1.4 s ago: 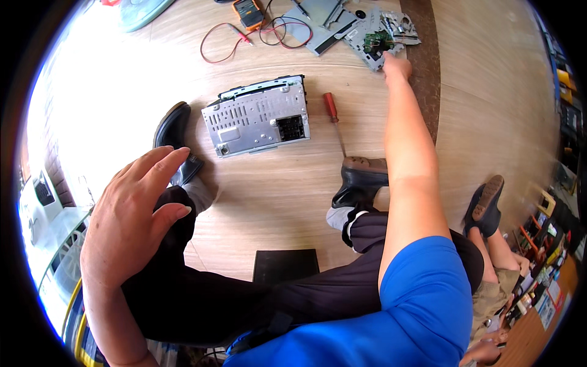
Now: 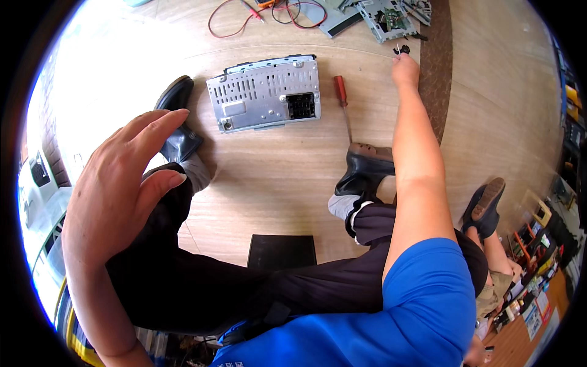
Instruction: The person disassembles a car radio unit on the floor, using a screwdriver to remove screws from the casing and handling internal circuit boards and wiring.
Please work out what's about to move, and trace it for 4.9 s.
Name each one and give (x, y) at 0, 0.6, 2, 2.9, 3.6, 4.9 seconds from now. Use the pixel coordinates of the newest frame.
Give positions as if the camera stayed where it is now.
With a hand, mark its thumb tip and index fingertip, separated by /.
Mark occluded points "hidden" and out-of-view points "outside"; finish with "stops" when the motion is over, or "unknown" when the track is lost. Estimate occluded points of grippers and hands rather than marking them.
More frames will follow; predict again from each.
left hand: (171, 171)/(172, 112) (169, 151)/(170, 86) unknown
right hand: (393, 57)/(397, 58) (374, 34)/(376, 32) unknown

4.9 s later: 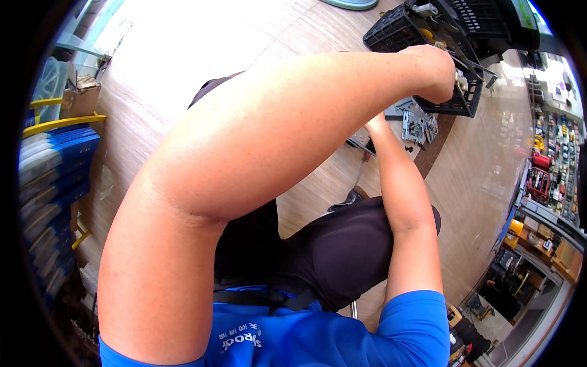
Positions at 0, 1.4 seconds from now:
right hand: (350, 91)/(352, 80) (347, 102)/(350, 103)

